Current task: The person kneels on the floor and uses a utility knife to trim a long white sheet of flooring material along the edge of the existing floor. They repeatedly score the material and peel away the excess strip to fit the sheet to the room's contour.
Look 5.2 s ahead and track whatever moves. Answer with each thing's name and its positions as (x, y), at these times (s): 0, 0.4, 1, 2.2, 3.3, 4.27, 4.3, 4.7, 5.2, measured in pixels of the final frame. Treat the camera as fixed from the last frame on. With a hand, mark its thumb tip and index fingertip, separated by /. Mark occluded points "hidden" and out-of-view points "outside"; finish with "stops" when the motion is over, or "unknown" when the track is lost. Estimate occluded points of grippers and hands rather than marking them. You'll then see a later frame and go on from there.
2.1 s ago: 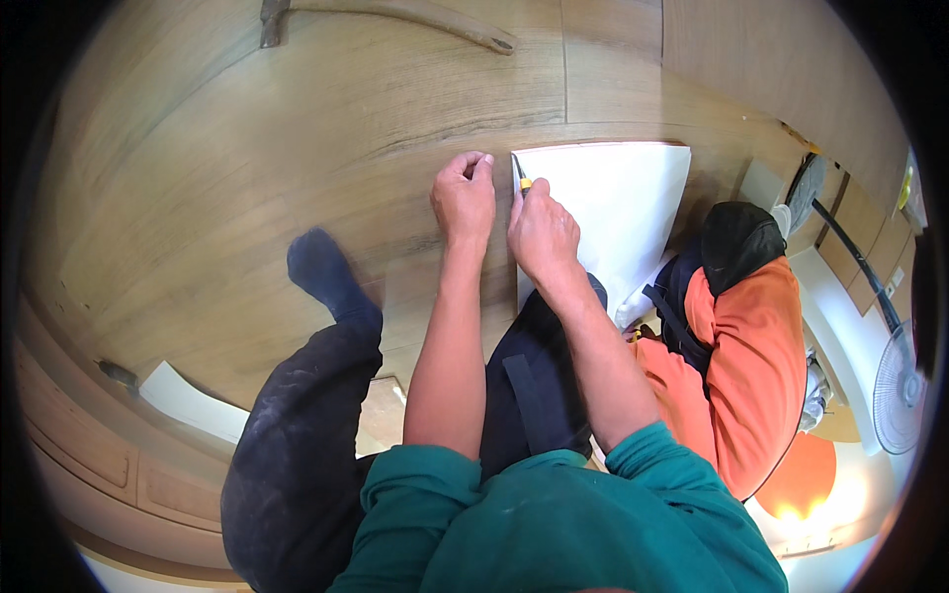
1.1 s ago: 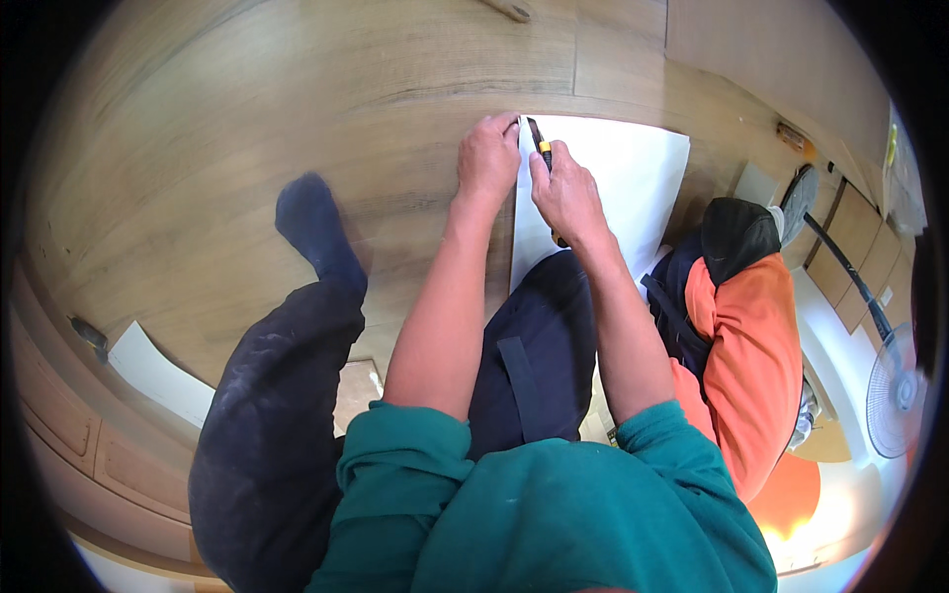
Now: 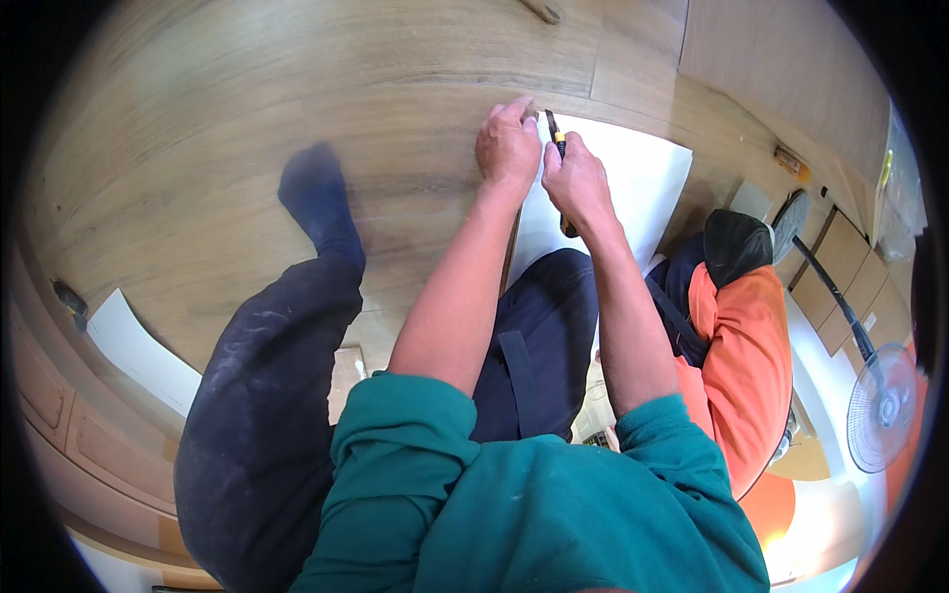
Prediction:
left hand: (531, 118)/(528, 110) (539, 123)/(538, 118) (533, 128)/(533, 117) (532, 127)/(531, 122) (524, 129)/(524, 117) (529, 128)/(532, 122) stops

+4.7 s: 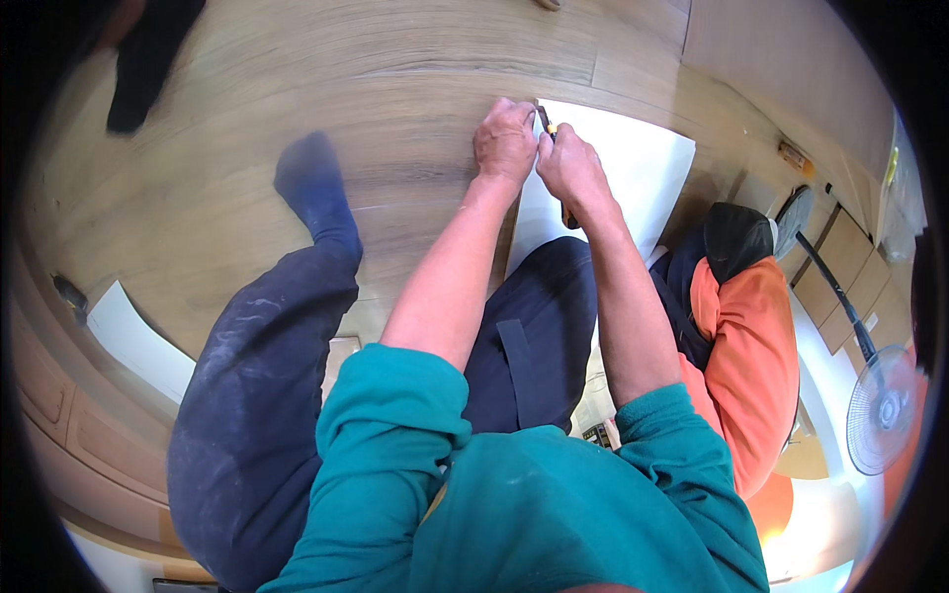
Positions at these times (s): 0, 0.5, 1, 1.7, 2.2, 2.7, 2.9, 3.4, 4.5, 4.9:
left hand: (531, 114)/(532, 111) (529, 111)/(531, 106) (526, 127)/(527, 121) (530, 114)/(534, 102) (531, 111)/(533, 105) (529, 113)/(531, 108) (529, 116)/(531, 113) (530, 122)/(531, 120) (528, 130)/(529, 126) (527, 135)/(527, 129)

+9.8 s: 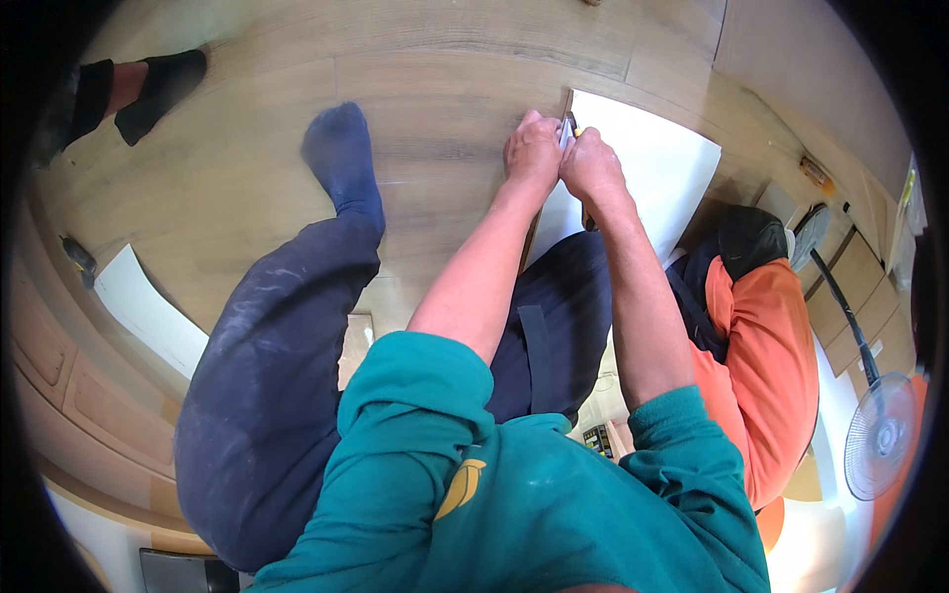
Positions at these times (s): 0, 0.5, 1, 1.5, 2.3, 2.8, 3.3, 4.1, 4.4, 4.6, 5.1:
yellow and black utility knife: (581, 159) (578, 156) (577, 154) (575, 156) (573, 164) (570, 164) (568, 168) (569, 178) stops
thin white edge strip: (564, 135) (561, 135) (559, 134) (560, 137) (556, 145) (555, 149) (553, 152) (552, 163) stops
left hand: (559, 132)/(560, 129) (556, 133)/(558, 130) (557, 133)/(557, 128) (559, 139)/(558, 137) (554, 150)/(555, 147) (552, 162)/(551, 158) (551, 171)/(547, 170) (550, 176)/(545, 179) (547, 181)/(544, 183) (544, 183)/(543, 181) (542, 188)/(544, 187)
right hand: (567, 139)/(585, 147) (559, 139)/(579, 145) (558, 137)/(575, 145) (557, 137)/(576, 145) (560, 147)/(577, 153) (558, 146)/(574, 155) (557, 151)/(573, 159) (559, 161)/(573, 166) (559, 168)/(573, 172) (559, 172)/(574, 178) (556, 169)/(573, 168)

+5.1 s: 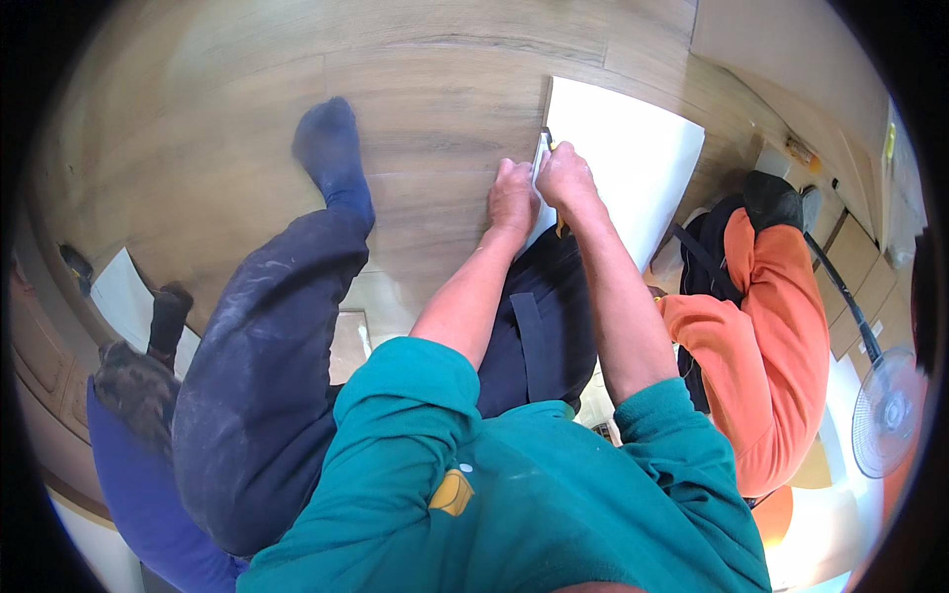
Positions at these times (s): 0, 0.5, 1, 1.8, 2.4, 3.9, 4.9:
yellow and black utility knife: (555, 169) (554, 165) (551, 172) (551, 174) (551, 176) (552, 177) (602, 160)
thin white edge strip: (537, 160) (536, 156) (535, 161) (532, 163) (534, 167) (516, 177) (537, 170)
left hand: (529, 178)/(531, 177) (523, 183)/(529, 180) (523, 185)/(527, 183) (521, 191)/(527, 185) (520, 203)/(525, 197) (500, 200)/(507, 199) (501, 119)/(491, 103)
right hand: (542, 158)/(559, 158) (541, 152)/(555, 152) (541, 152)/(555, 160) (542, 154)/(555, 162) (540, 160)/(553, 169) (553, 162)/(561, 169) (609, 143)/(605, 147)

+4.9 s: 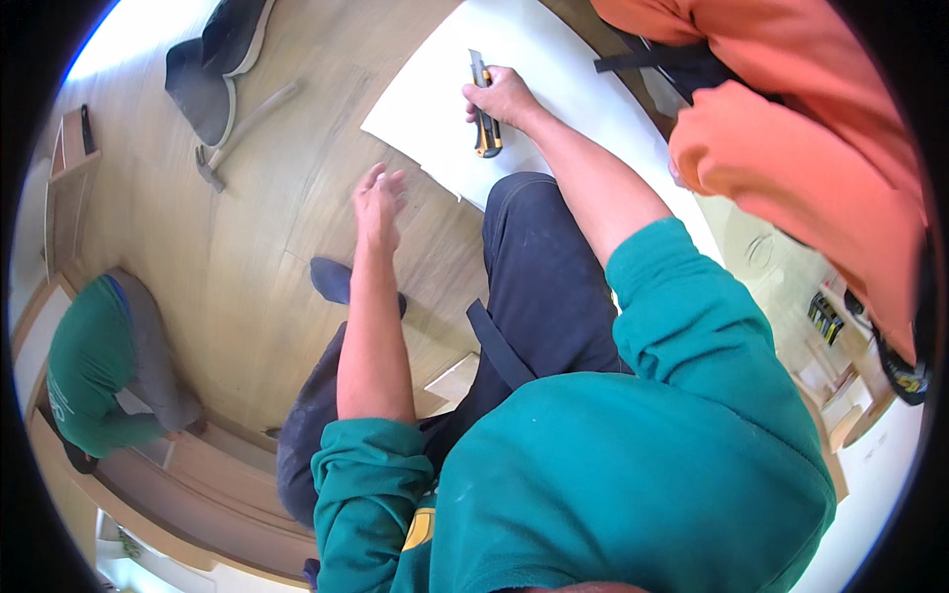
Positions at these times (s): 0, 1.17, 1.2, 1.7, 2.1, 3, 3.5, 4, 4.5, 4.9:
yellow and black utility knife: (483, 104) (515, 115) (523, 113) (512, 94) (513, 94) (525, 197) (487, 177) (471, 165) stops
left hand: (385, 177)/(382, 168) (333, 240)/(300, 256) (336, 237)/(302, 253) (345, 244)/(312, 252) (344, 242)/(312, 250) (459, 179)/(476, 198) (458, 180)/(467, 180) (469, 180)/(474, 181) (473, 179)/(479, 183) (473, 179)/(482, 186)
right hand: (466, 90)/(473, 94) (482, 83)/(494, 92) (482, 82)/(496, 93) (483, 81)/(498, 88) (485, 78)/(499, 87) (505, 182)/(514, 189) (463, 169)/(481, 166) (454, 163)/(470, 155) (459, 162)/(477, 152) (463, 165)/(475, 155)

